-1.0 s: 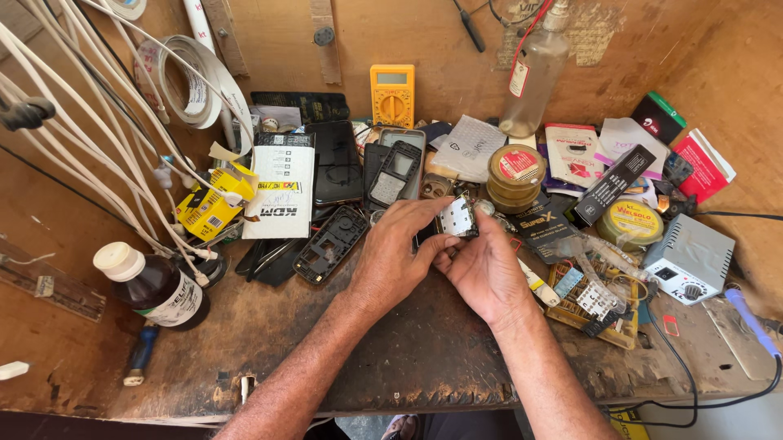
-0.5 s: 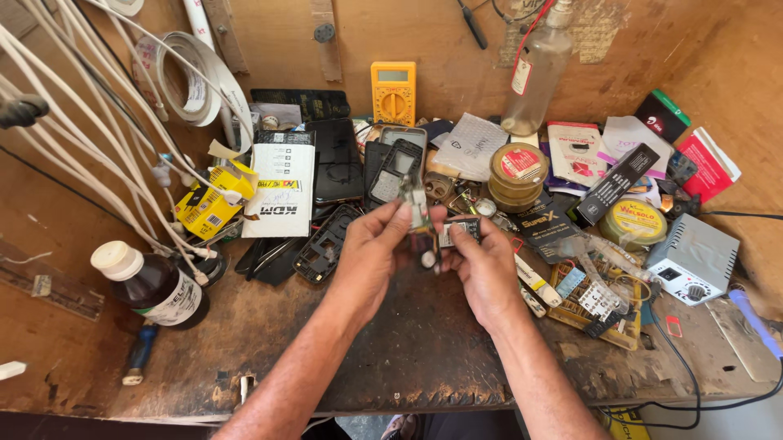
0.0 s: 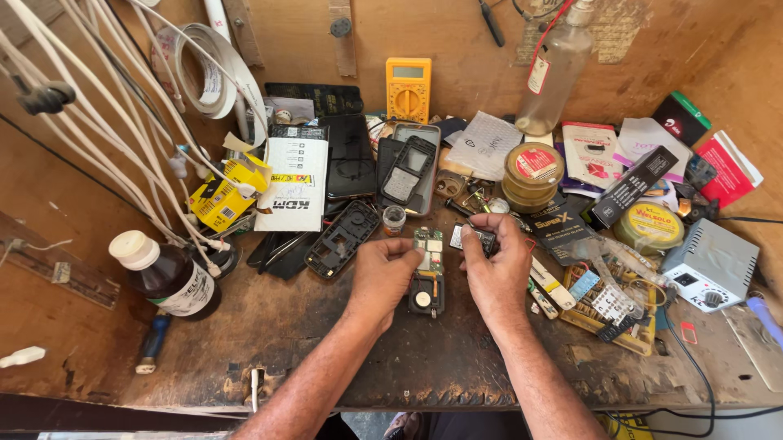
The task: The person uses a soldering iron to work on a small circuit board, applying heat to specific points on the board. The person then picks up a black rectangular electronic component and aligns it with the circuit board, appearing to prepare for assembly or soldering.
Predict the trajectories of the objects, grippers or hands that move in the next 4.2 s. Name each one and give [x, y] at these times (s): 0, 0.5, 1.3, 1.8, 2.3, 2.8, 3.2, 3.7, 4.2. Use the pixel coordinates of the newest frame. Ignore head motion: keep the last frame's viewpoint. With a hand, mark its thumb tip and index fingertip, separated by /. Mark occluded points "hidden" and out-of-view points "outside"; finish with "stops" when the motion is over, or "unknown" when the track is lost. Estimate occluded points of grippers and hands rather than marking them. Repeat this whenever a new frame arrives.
small green phone circuit board: [427, 269] [431, 263] [431, 265] [434, 265] [407, 252] [404, 260] [415, 239] [402, 267] [402, 267]
left hand: [420, 250]/[423, 247] [427, 252]/[430, 237] [428, 254]/[433, 235] [429, 254]/[434, 237] [402, 245]/[405, 232] [412, 277]/[401, 234] [411, 273]/[398, 245] [401, 204]/[386, 195] [401, 183]/[384, 180]

